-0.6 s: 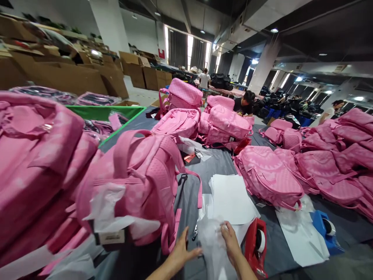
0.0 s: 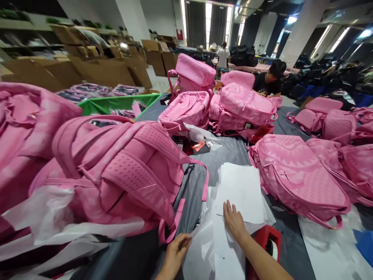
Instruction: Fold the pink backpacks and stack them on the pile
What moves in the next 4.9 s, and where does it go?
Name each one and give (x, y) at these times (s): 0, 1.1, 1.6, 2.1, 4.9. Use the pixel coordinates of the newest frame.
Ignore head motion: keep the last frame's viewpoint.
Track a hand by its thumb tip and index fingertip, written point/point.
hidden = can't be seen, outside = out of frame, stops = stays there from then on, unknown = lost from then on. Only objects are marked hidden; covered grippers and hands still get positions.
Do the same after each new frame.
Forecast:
thin white tissue sheet: (204, 249) (211, 228) hidden hidden (206, 273)
white tissue wrap with hang tag: (50, 214) (50, 214) (50, 214) (73, 210) hidden
left hand: (194, 238)/(193, 240) (204, 229)/(208, 219) unknown
right hand: (231, 217)/(223, 205) (235, 216)/(229, 210) unknown

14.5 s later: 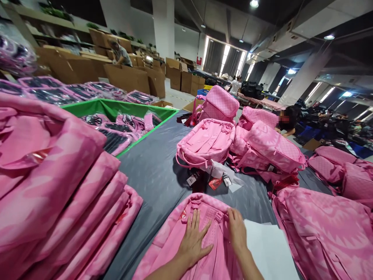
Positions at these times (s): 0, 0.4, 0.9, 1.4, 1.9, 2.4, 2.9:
pink backpack: (192, 245) (196, 238) (199, 233) (195, 236) (196, 263) (195, 264) (203, 262)
left hand: (210, 247)/(211, 221) (207, 245)/(211, 220) (209, 238)/(205, 211) (212, 234)/(207, 209) (199, 254)/(203, 249) outside (189, 263)/(200, 248)
right hand: (229, 224)/(224, 211) (230, 217)/(230, 212) (204, 204)/(204, 203) unknown

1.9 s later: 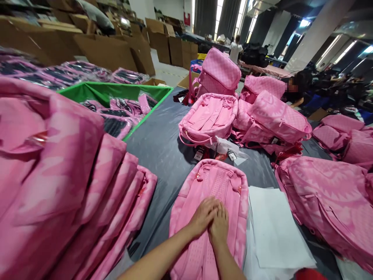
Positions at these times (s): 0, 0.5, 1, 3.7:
pink backpack: (210, 218) (209, 219) (216, 217) (214, 232)
left hand: (212, 212)/(215, 208) (200, 252)/(205, 248) (205, 218)/(212, 208) (180, 264)/(174, 262)
right hand: (211, 215)/(212, 203) (200, 249)/(198, 239) (200, 244)/(203, 237) (211, 262)/(204, 256)

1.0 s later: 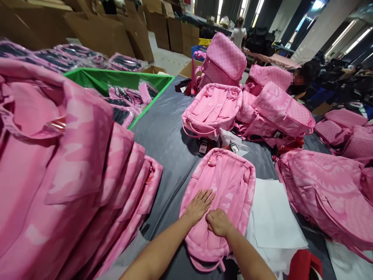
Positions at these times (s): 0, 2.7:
pink backpack: (219, 204) (218, 216)
left hand: (209, 204)/(215, 196) (187, 242)/(182, 240)
right hand: (205, 226)/(207, 220) (216, 240)/(210, 235)

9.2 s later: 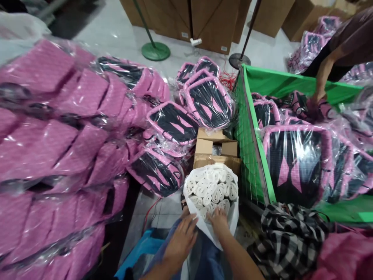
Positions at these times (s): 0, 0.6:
left hand: (193, 232)/(199, 219) (199, 210)/(197, 195)

